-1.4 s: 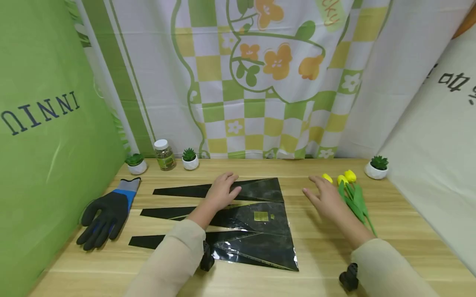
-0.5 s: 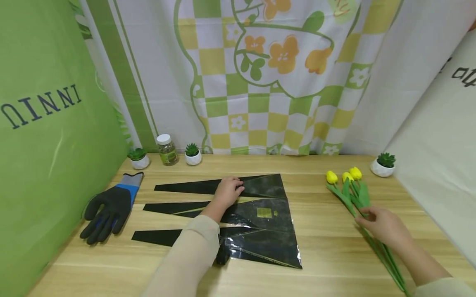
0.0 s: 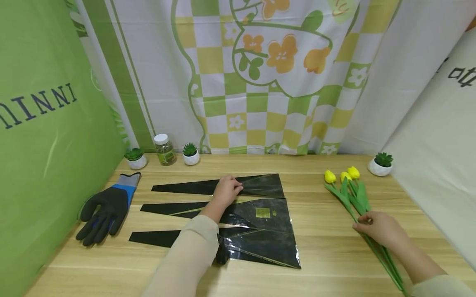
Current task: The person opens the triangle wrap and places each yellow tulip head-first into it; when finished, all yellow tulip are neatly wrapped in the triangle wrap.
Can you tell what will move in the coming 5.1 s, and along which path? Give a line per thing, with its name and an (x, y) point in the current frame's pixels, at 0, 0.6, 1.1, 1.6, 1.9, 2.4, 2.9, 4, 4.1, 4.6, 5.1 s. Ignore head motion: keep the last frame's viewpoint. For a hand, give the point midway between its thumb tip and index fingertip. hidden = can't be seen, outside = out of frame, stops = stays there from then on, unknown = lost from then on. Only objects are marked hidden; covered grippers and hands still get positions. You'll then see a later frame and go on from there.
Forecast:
yellow tulip with green stem: (351, 212) (351, 212) (351, 200) (340, 193) (337, 191) (334, 173) (337, 170) (343, 170) stops
right hand: (357, 221) (358, 221) (353, 203) (342, 198) (337, 194) (331, 179) (331, 173) stops

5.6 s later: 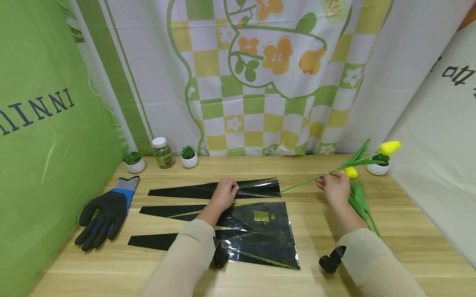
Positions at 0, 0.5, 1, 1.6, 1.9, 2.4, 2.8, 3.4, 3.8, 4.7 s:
yellow tulip with green stem: (339, 169) (339, 170) (340, 170) (343, 172) (341, 170) (338, 169) (337, 169) (336, 170) (335, 169) (327, 171)
black triangular flower wrap: (221, 190) (220, 191) (220, 191) (217, 192) (214, 192) stops
left hand: (242, 188) (243, 189) (246, 184) (260, 188) (257, 190) (256, 190) (257, 188) stops

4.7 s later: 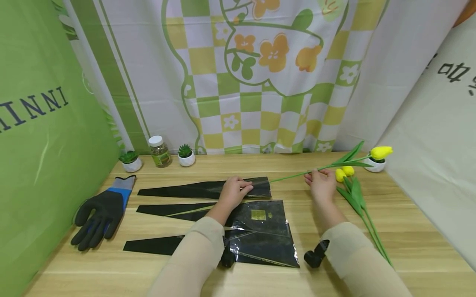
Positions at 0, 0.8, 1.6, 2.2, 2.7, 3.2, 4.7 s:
yellow tulip with green stem: (324, 168) (294, 175) (279, 178) (275, 179) (275, 177) (274, 178) (259, 182)
right hand: (318, 169) (291, 176) (274, 180) (272, 181) (286, 176) (306, 169) (292, 175)

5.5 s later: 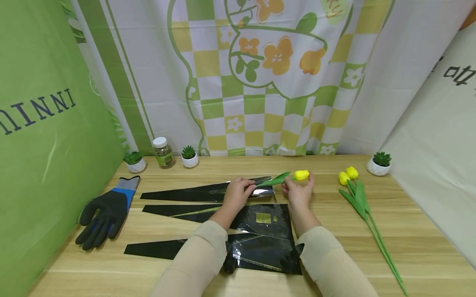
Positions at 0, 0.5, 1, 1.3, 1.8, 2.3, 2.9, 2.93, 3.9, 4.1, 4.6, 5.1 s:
yellow tulip with green stem: (257, 186) (254, 186) (249, 188) (244, 189) (234, 190) (227, 190) (220, 192) (220, 192) (219, 192) (218, 191) (215, 189) (215, 188)
right hand: (300, 174) (297, 175) (296, 176) (291, 178) (280, 181) (275, 183) (269, 186) (269, 186) (280, 184) (286, 185) (306, 189) (325, 194)

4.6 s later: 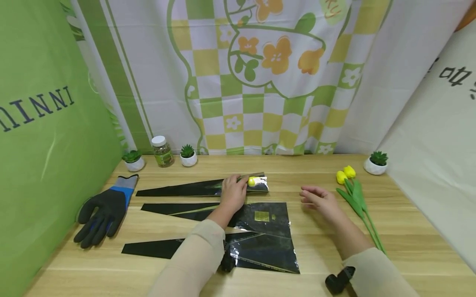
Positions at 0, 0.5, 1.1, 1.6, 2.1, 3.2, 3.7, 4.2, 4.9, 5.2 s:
yellow tulip with green stem: (364, 210) (364, 210) (364, 210) (364, 210) (364, 210) (372, 214) (376, 205) (381, 194) (344, 189) (332, 191)
left hand: (251, 180) (252, 178) (257, 190) (265, 212) (264, 214) (263, 213) stops
right hand: (304, 188) (323, 192) (360, 201) (378, 208) (372, 218) (381, 226) unknown

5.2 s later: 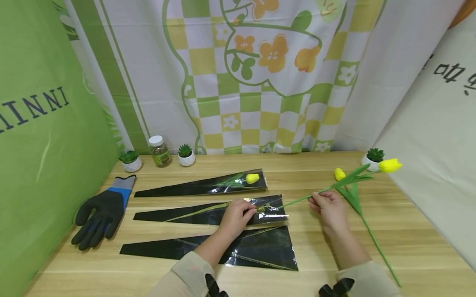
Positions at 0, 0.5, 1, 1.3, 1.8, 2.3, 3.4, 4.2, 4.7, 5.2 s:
yellow tulip with green stem: (330, 188) (303, 194) (295, 196) (293, 196) (292, 195) (291, 196) (295, 197) (293, 197) (281, 201) (266, 204)
right hand: (317, 193) (295, 198) (285, 200) (284, 199) (284, 198) (286, 198) (321, 183) (329, 180) (316, 185) (302, 190)

